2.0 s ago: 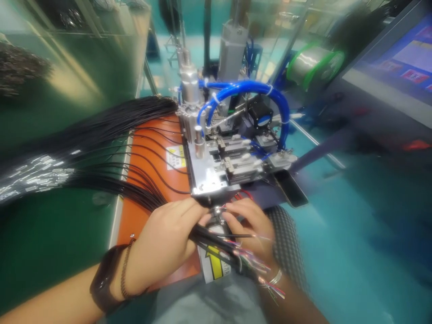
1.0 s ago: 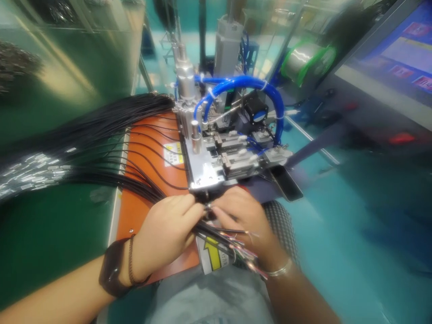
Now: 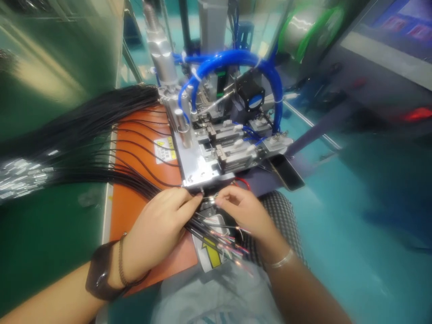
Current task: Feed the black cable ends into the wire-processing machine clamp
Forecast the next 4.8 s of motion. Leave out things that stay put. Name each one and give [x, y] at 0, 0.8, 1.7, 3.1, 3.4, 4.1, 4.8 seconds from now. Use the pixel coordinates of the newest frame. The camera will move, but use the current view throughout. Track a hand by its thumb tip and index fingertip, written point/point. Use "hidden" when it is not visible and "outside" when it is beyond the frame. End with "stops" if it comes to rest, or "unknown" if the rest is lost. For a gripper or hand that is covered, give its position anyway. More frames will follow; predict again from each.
left hand: [188, 210]/[202, 199] [188, 212]/[205, 204] [188, 217]/[212, 201] [191, 216]/[211, 201] [191, 217]/[211, 200] [190, 217]/[211, 201] [186, 215]/[204, 204]

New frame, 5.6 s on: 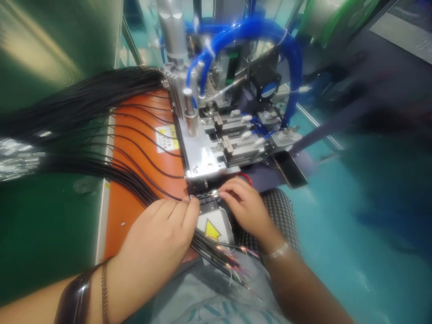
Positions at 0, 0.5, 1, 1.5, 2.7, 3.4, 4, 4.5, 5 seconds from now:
bundle of black cables: [135, 184] [130, 180] [127, 176] [118, 173] [122, 182] [128, 175] [131, 176] stops
left hand: [181, 229]/[196, 201] [184, 227]/[194, 205] [178, 216]/[192, 205] [184, 213]/[199, 199] [186, 219]/[188, 228] [191, 209]/[211, 197] [195, 211]/[217, 193] [195, 209]/[216, 194] [198, 211]/[210, 197]
right hand: [222, 193]/[218, 196] [223, 250]/[205, 246] [216, 244]/[203, 233] [217, 202]/[215, 203] [212, 212]/[204, 214] [218, 196]/[219, 203] [221, 193]/[217, 193] [219, 190]/[218, 196] [217, 190]/[214, 192]

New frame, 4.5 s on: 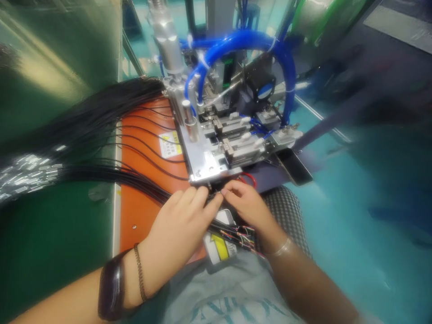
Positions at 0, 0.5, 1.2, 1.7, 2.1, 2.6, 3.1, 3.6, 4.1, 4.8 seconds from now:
bundle of black cables: [140, 183] [141, 183] [137, 184] [137, 188] [136, 179] [136, 193] [136, 185] stops
left hand: [201, 211]/[220, 195] [204, 212]/[215, 199] [192, 226]/[201, 208] [189, 231]/[201, 208] [184, 211]/[197, 197] [202, 224]/[202, 220] [193, 221]/[212, 203] [201, 212]/[201, 214] [199, 216]/[202, 217] [195, 221]/[209, 213]
right hand: [223, 191]/[223, 197] [221, 191]/[218, 194] [223, 192]/[224, 195] [230, 204]/[224, 196] [220, 229]/[210, 224] [218, 217]/[213, 218] [217, 205]/[216, 202] [222, 208]/[218, 208] [219, 203]/[215, 210] [214, 202]/[215, 206]

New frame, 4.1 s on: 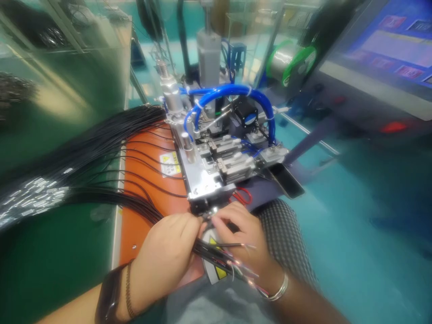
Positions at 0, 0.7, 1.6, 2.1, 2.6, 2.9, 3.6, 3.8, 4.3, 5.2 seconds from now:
bundle of black cables: [138, 204] [139, 205] [146, 196] [146, 197] [144, 200] [144, 200] [140, 207] [140, 206] [133, 198] [137, 206]
left hand: [197, 232]/[201, 233] [194, 237]/[207, 228] [198, 222]/[214, 212] [199, 224]/[216, 210] [198, 225]/[209, 217] [194, 227]/[204, 224] [185, 247]/[198, 224] [188, 247]/[196, 233] [180, 228]/[192, 218] [197, 246]/[210, 225]
right hand: [215, 218]/[212, 225] [211, 218]/[212, 222] [221, 211]/[221, 213] [221, 205]/[220, 208] [221, 209]/[212, 205] [221, 205]/[219, 210] [229, 225]/[220, 219] [223, 259]/[207, 261] [217, 249]/[207, 252] [209, 235]/[195, 232]

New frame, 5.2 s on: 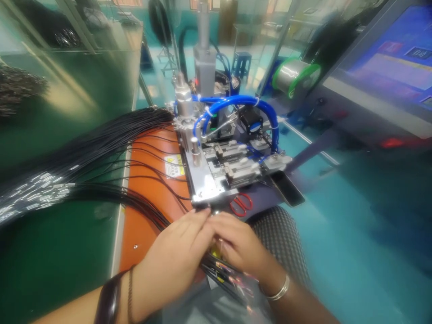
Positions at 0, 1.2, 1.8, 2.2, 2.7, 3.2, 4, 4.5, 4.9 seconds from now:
bundle of black cables: [143, 206] [141, 203] [142, 203] [142, 201] [146, 199] [148, 197] [149, 198] [152, 198] [153, 198]
left hand: [199, 249]/[213, 229] [200, 230]/[199, 237] [194, 235]/[199, 243] [200, 231]/[198, 239] [189, 230]/[213, 217] [202, 228]/[215, 217] [203, 228]/[217, 218] [203, 232]/[218, 216] [205, 236]/[219, 215]
right hand: [212, 239]/[198, 235] [221, 226]/[218, 223] [218, 231]/[212, 237] [217, 227]/[214, 225] [221, 217]/[224, 223] [224, 216]/[223, 221] [224, 216]/[224, 219] [223, 210]/[222, 215] [224, 211]/[223, 216]

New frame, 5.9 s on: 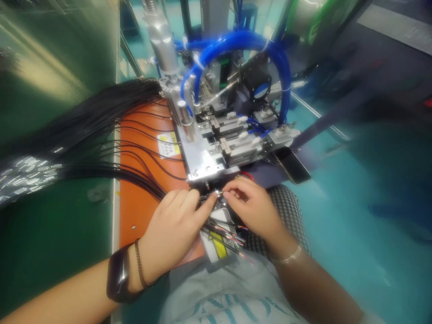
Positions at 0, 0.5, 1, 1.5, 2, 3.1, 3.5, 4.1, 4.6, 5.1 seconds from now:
bundle of black cables: [140, 179] [139, 179] [140, 179] [140, 179] [137, 180] [131, 181] [132, 183] [131, 178] stops
left hand: [200, 211]/[217, 195] [199, 211]/[216, 195] [197, 211]/[217, 195] [199, 209]/[209, 198] [194, 212]/[200, 212] [179, 218]/[192, 205] [190, 224]/[214, 203] [191, 209]/[208, 200] [189, 206]/[199, 208] [189, 210]/[199, 217]
right hand: [228, 193]/[223, 196] [225, 191]/[223, 194] [223, 191]/[222, 195] [224, 191]/[216, 189] [220, 191]/[224, 199] [228, 238]/[205, 240] [221, 216]/[204, 216] [221, 196]/[221, 199] [217, 205]/[211, 205] [216, 202]/[209, 210]

